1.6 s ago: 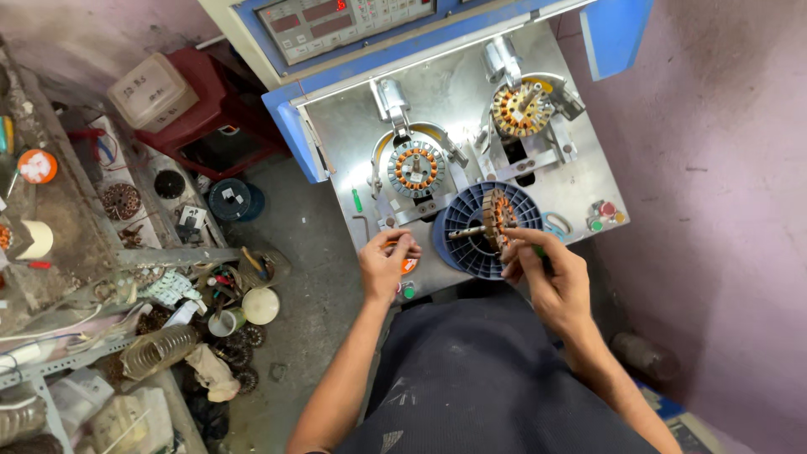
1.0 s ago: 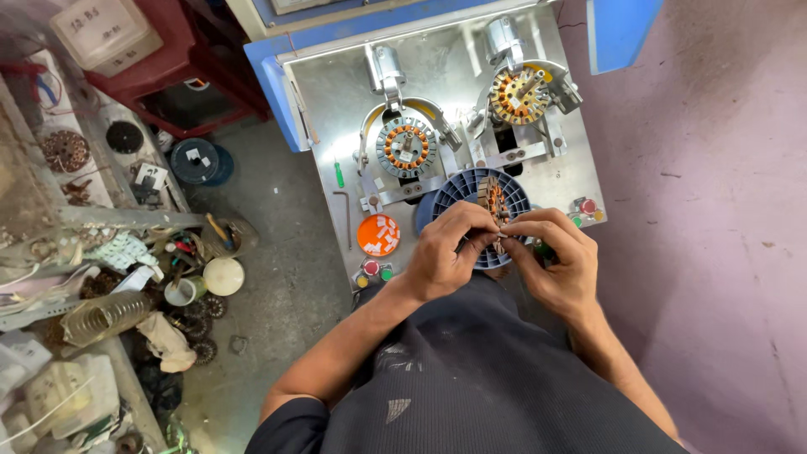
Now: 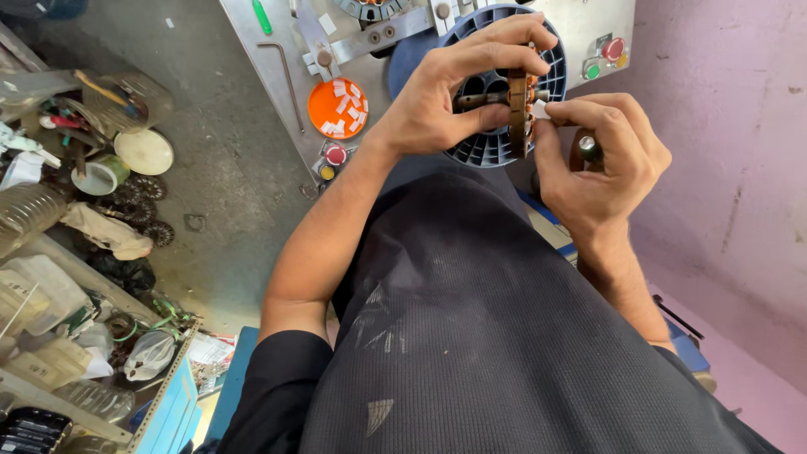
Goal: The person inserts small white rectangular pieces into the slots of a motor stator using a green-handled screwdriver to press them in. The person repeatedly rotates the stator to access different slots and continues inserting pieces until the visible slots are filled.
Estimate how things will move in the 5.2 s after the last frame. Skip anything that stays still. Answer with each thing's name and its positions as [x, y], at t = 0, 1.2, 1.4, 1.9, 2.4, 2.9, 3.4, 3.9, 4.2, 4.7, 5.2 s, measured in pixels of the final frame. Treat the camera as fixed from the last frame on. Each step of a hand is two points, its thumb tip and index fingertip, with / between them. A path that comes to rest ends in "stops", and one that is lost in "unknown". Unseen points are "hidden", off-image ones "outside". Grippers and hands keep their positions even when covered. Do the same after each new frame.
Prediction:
copper-wound motor stator with shaft: [522, 101] [521, 104] [522, 106] [528, 95] [534, 97] [560, 84] [568, 75] [567, 76] [562, 79] [542, 90] [529, 98]
green-handled screwdriver: [589, 148] [612, 86] [617, 76] [584, 90] [635, 20] hidden hidden hidden hidden outside [654, 61]
left hand: [513, 123]/[538, 73] [516, 121]/[535, 66] [514, 120]/[537, 63] [516, 109]/[537, 52] [532, 161]/[553, 30] [548, 110]/[551, 27] [554, 99]/[550, 29] [553, 99]/[548, 30] [550, 101]/[547, 29] [531, 168]/outside [533, 161]/[559, 40]
right hand: [544, 114]/[556, 114] [538, 103]/[549, 87] [548, 100]/[556, 81] [556, 96]/[566, 85] outside outside outside outside outside outside [643, 52]/[688, 34]

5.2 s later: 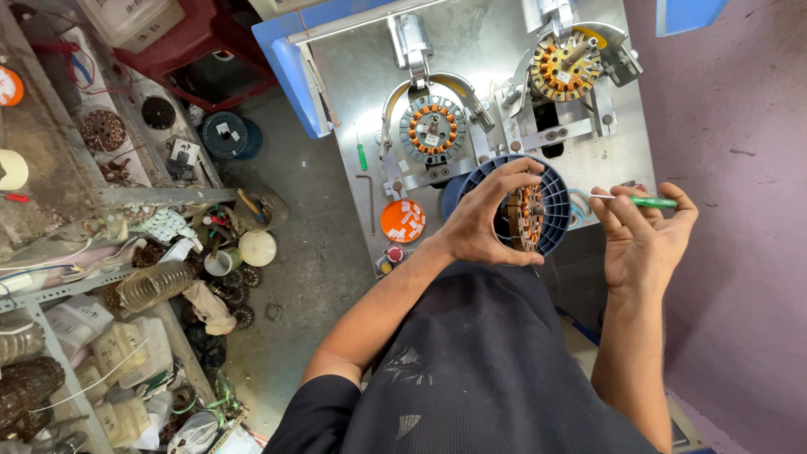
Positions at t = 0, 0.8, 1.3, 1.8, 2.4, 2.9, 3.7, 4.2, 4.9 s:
green-handled screwdriver: [641, 201] [623, 214] [622, 209] [619, 212] [620, 212] [623, 211] [574, 264] [559, 260] [587, 212]
left hand: [538, 263]/[537, 180] [503, 223]/[533, 176] [505, 221]/[532, 176] [500, 218]/[532, 178] [507, 215]/[533, 177] [509, 212]/[533, 178] [519, 224]/[533, 192] [521, 234]/[531, 205] [521, 222]/[531, 200]
right hand: [626, 194]/[666, 184] [599, 214]/[652, 194] [595, 209]/[645, 192] [594, 211]/[645, 193] [594, 211]/[646, 192] [595, 212]/[646, 192] [552, 251]/[604, 265] [539, 238]/[568, 266] [555, 212]/[599, 202]

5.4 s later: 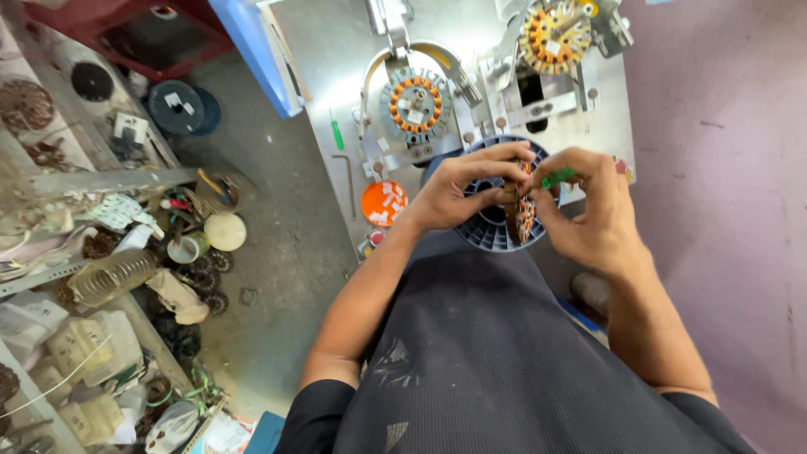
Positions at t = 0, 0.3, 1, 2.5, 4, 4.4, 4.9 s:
green-handled screwdriver: [555, 179] [578, 202] [610, 212] [549, 245] [565, 233] [555, 225] [580, 193]
small white rectangular piece: hidden hidden hidden [519, 238] [529, 206] [525, 204] [528, 200]
left hand: [511, 200]/[526, 177] [444, 174]/[439, 164] [390, 203]/[388, 196] [514, 235]/[517, 230] [514, 215]/[528, 182] [515, 203]/[527, 179] [512, 205]/[529, 171]
right hand: [537, 188]/[556, 166] [557, 195]/[593, 192] [567, 211]/[635, 195] [523, 233]/[530, 227] [532, 207]/[538, 206] [534, 206]/[534, 207] [537, 200]/[534, 187]

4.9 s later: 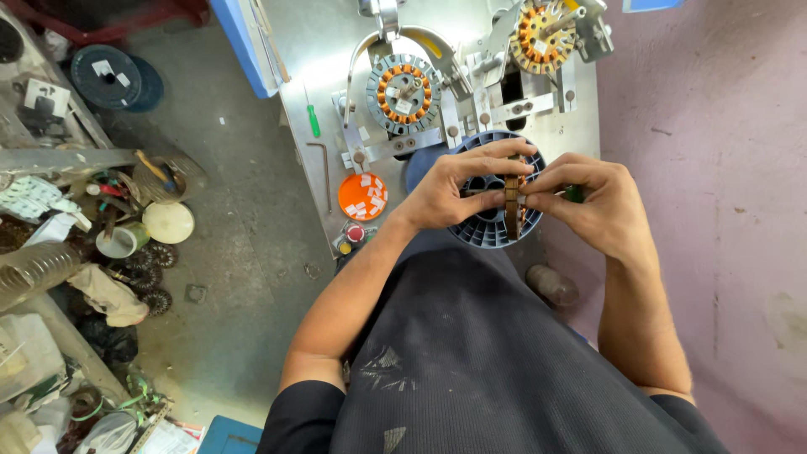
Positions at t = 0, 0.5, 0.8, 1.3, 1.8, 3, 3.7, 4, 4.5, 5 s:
copper-wound motor stator with shaft: [516, 199] [514, 196] [511, 198] [513, 192] [540, 211] [513, 199] stops
green-handled screwdriver: [574, 193] [562, 182] [559, 194] [566, 203] [592, 216] [597, 211] [532, 248] [538, 237] [552, 243] [572, 204]
left hand: [507, 203]/[527, 170] [502, 199]/[524, 165] [494, 192]/[523, 163] [523, 242]/[529, 135] [539, 258]/[575, 164] [517, 246]/[527, 173] [500, 211]/[517, 186] stops
right hand: [531, 198]/[529, 186] [523, 192]/[526, 182] [526, 193]/[525, 178] [527, 201]/[530, 188] [546, 222]/[561, 210] [586, 209]/[625, 202] [521, 230]/[547, 259] [533, 220]/[554, 243] [529, 224]/[557, 234] [539, 194]/[590, 185]

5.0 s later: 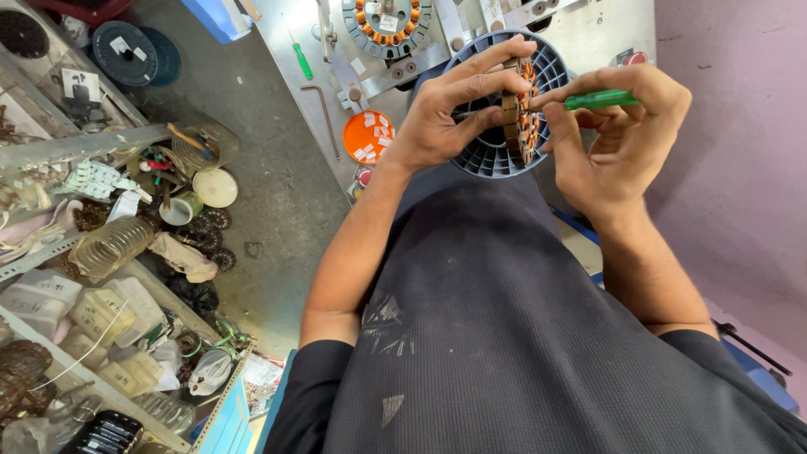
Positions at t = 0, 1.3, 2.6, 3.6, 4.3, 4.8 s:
copper-wound motor stator with shaft: [520, 113] [523, 97] stops
green-handled screwdriver: [590, 101] outside hidden [583, 185] [587, 196] [573, 201]
small white rectangular piece: hidden hidden hidden [521, 148] [530, 166] [527, 162]
left hand: [509, 121]/[526, 88] [368, 130]/[362, 122] [376, 123]/[372, 116] [511, 153]/[510, 145] [523, 174]/[523, 159] [522, 164]/[524, 150]
right hand: [549, 96]/[610, 69] outside outside [532, 149]/[539, 137] [541, 164]/[542, 153] [532, 159]/[543, 153]

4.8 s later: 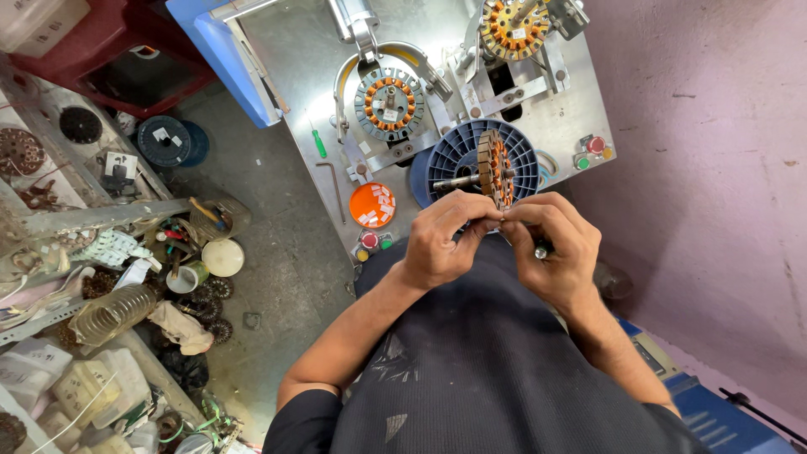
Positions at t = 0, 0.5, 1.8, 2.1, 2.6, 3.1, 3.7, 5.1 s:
green-handled screwdriver: [542, 250] [553, 224] [539, 192] [549, 168] [554, 169] [557, 170] [536, 217] [524, 211]
small white rectangular piece: [502, 218] [511, 192] [500, 180] [501, 187] hidden hidden hidden hidden
left hand: [498, 220]/[497, 208] [478, 194]/[497, 152] [491, 187]/[498, 164] [492, 197]/[498, 160] [489, 190]/[497, 154] [481, 195]/[486, 150] [511, 226]/[492, 155] [489, 198]/[491, 171]
right hand: [507, 217]/[513, 211] [516, 197]/[522, 192] [510, 190]/[507, 183] [510, 187]/[508, 172] [512, 182]/[520, 173] [541, 176]/[554, 147] [520, 205]/[552, 206] [509, 198]/[529, 218]

